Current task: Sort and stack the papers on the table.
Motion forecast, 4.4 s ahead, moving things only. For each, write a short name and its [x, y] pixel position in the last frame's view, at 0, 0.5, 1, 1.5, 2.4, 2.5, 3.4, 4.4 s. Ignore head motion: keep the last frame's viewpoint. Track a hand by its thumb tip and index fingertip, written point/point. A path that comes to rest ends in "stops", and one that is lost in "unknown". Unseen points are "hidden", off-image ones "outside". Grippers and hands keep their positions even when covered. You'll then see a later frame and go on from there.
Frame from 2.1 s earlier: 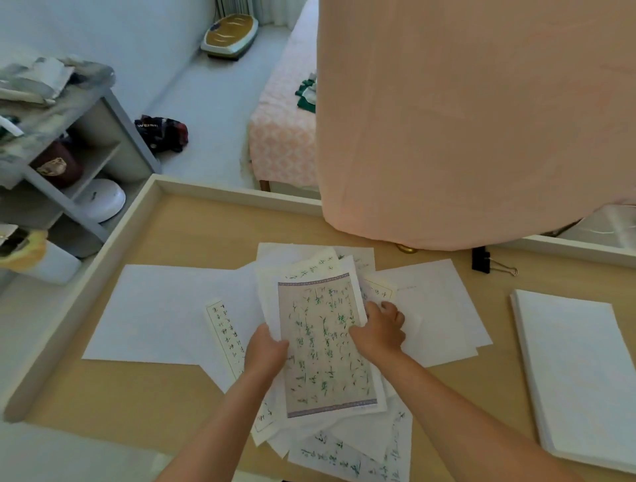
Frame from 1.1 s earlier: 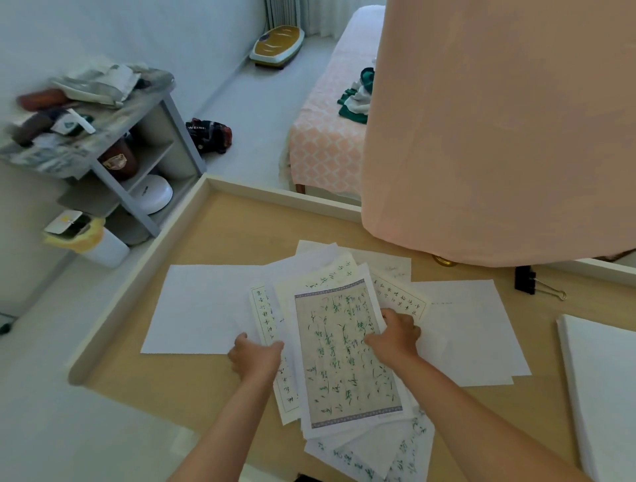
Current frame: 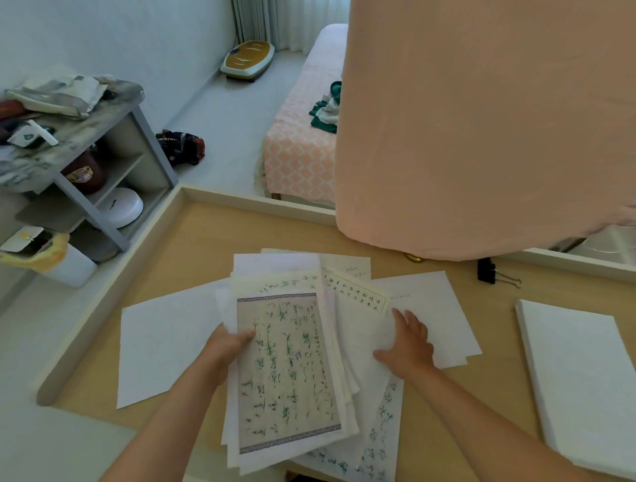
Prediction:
bundle of written papers: [288, 366] [291, 384] [269, 395] [313, 392] [325, 397] [325, 398] [331, 364] [200, 351]
blank white sheet: [174, 340] [174, 340] [174, 340] [174, 340] [174, 340] [174, 340] [174, 340] [104, 341]
left hand: [257, 333]/[251, 328] [248, 355]/[238, 348] [227, 370]/[228, 361] [293, 346]/[283, 330] [309, 357]/[294, 336] [308, 357]/[298, 341] [305, 347]/[300, 334] [179, 356]/[169, 298]
right hand: [374, 352]/[398, 310] [361, 357]/[378, 321] [351, 365]/[365, 325] [393, 371]/[394, 377] [369, 365]/[379, 359] [371, 361]/[376, 355] [365, 351]/[369, 343] [233, 345]/[245, 320]

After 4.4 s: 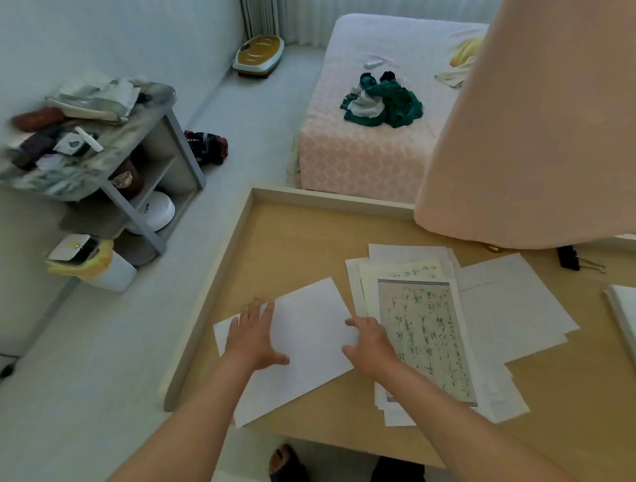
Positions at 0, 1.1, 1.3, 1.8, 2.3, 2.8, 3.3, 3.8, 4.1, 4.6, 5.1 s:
bundle of written papers: [422, 338] [422, 338] [422, 338] [468, 320] [484, 301] [522, 350] [525, 359] [514, 365] [495, 361] [439, 352] [386, 320]
blank white sheet: [293, 346] [346, 316] [423, 312] hidden hidden hidden hidden hidden hidden hidden hidden
pair of faintly marked white sheets: [512, 308] [512, 308] [512, 308] [512, 308] [512, 308] [512, 308] [449, 295] [414, 321] [385, 355] hidden hidden
left hand: [290, 357]/[268, 300] [333, 317]/[333, 310] [368, 330]/[365, 318] [388, 329]/[357, 305] [406, 298]/[377, 289] [445, 298]/[435, 268] [438, 303]/[428, 298] [423, 357]/[414, 349] [432, 336]/[412, 325] [414, 358]/[408, 333] [358, 306]/[354, 283]
right hand: [345, 344]/[348, 319] [408, 338]/[408, 328] [450, 334]/[449, 322] [441, 325]/[445, 321] [456, 322]/[455, 310] [541, 368]/[574, 374] [542, 376]/[565, 385] [536, 371]/[536, 365] [517, 351]/[513, 340] [486, 353]/[472, 342] [462, 370]/[486, 344]

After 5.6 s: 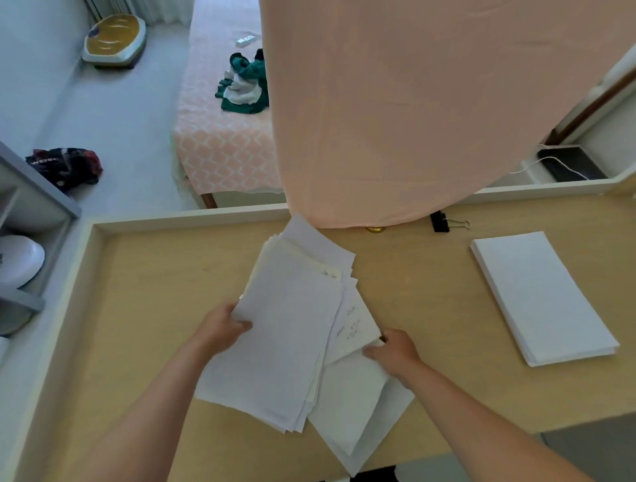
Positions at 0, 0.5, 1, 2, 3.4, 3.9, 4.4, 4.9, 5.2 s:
bundle of written papers: [280, 330] [273, 332] [275, 324] [275, 324] [275, 324] [275, 324] [275, 324] [267, 325] [259, 334]
handwritten note sheet: [350, 398] [362, 318] [302, 327] [286, 331] hidden hidden hidden hidden hidden
blank white sheet: [383, 417] [383, 417] [383, 417] [375, 340] [260, 314] [260, 314] hidden hidden hidden
handwritten sheet with formulas: [353, 326] [353, 326] [353, 326] [353, 326] [300, 251] [233, 200] [221, 281] [250, 305] hidden
left hand: [248, 324]/[251, 310] [251, 354]/[212, 328] [281, 328]/[281, 315] [307, 367]/[288, 327] [277, 332]/[254, 292] [269, 306]/[235, 276] [218, 294]/[209, 289] [235, 325]/[202, 319] [231, 333]/[188, 329]
right hand: [364, 351]/[367, 345] [388, 297]/[396, 306] [345, 318]/[342, 326] [379, 326]/[387, 314] [312, 267]/[320, 265] [289, 210]/[286, 207] [268, 256]/[277, 243] [290, 297]/[298, 282] [282, 304]/[288, 287]

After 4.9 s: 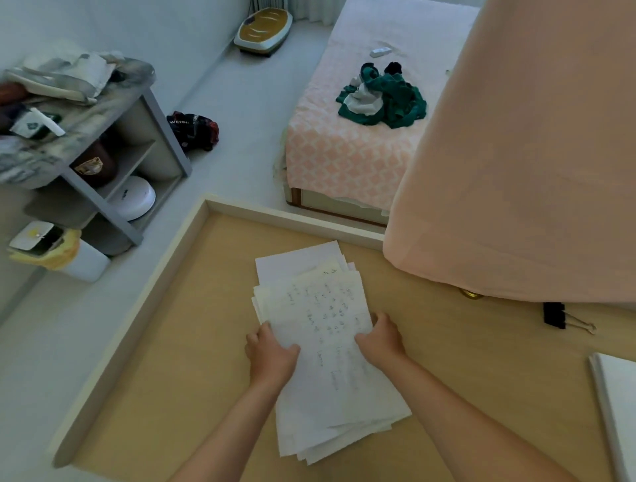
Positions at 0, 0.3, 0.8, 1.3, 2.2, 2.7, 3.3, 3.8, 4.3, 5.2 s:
bundle of written papers: [323, 353] [312, 359] [309, 360] [307, 364] [357, 361] [385, 399] [342, 415] [354, 406] [506, 338] [529, 418]
calligraphy practice sheet: hidden hidden hidden hidden [265, 355] [308, 412] hidden hidden hidden hidden
left hand: [296, 344]/[268, 324] [290, 350]/[252, 329] [285, 353]/[248, 329] [277, 353]/[246, 329] [290, 359]/[301, 330] [317, 389]/[302, 349] [309, 392]/[273, 376] [321, 400]/[323, 381] [479, 376]/[449, 328] [508, 363]/[515, 360]
right hand: [358, 338]/[369, 322] [348, 342]/[357, 324] [343, 352]/[351, 325] [328, 340]/[335, 339] [385, 377]/[385, 356] [415, 408]/[415, 391] [374, 405]/[371, 398] [388, 409]/[391, 381] [552, 385]/[568, 362] [562, 411]/[595, 391]

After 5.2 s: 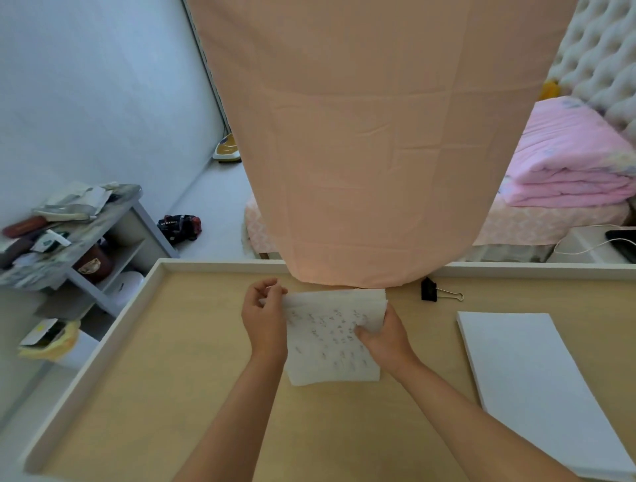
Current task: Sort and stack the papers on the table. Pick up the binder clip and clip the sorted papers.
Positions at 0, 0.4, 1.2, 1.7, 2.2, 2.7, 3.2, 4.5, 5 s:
bundle of written papers: [333, 335] [332, 343] [329, 331] [335, 350] [344, 372] [384, 363] [516, 387] [525, 389] [525, 389]
left hand: [277, 286]/[280, 283] [293, 296]/[276, 288] [316, 319]/[322, 309] [273, 327]/[267, 319] [283, 343]/[293, 329] [355, 331]/[363, 321] [471, 355]/[454, 338] [430, 310]/[410, 296] [432, 303]/[413, 289]
right hand: [357, 328]/[364, 305] [364, 333]/[362, 310] [354, 317]/[346, 302] [391, 354]/[397, 339] [401, 374]/[397, 358] [456, 344]/[473, 327] [573, 376]/[555, 352] [469, 298]/[458, 288] [458, 308]/[454, 298]

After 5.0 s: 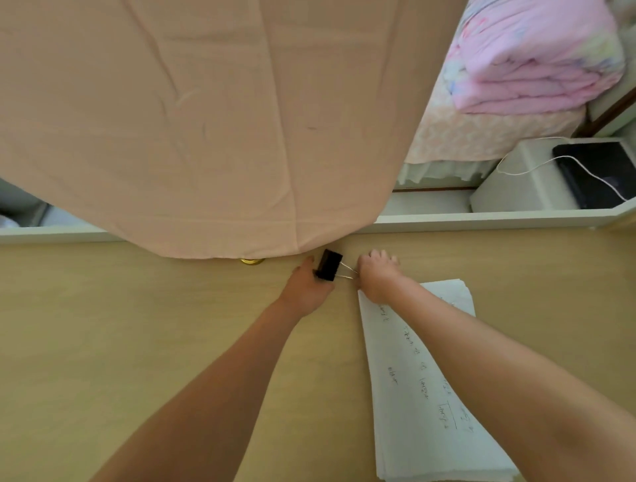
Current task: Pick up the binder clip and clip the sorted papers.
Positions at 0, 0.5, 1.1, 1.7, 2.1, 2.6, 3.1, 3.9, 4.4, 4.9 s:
black binder clip: [329, 265] [294, 289] [323, 396] [241, 407] [221, 390] [222, 359] [260, 356] [264, 390] [297, 380] [306, 371]
left hand: [332, 283]/[313, 258] [292, 294]/[284, 274] [354, 399]/[344, 384] [273, 414]/[281, 392] [255, 392]/[258, 373] [211, 352]/[222, 343] [265, 375]/[254, 318] [273, 401]/[269, 384] [291, 368]/[296, 360] [408, 377]/[372, 356]
right hand: [368, 280]/[366, 264] [336, 297]/[334, 292] [362, 380]/[344, 384] [288, 402]/[265, 395] [276, 377]/[249, 375] [292, 362]/[276, 358] [332, 343]/[316, 349] [300, 395]/[304, 381] [459, 403]/[450, 385] [489, 377]/[477, 367]

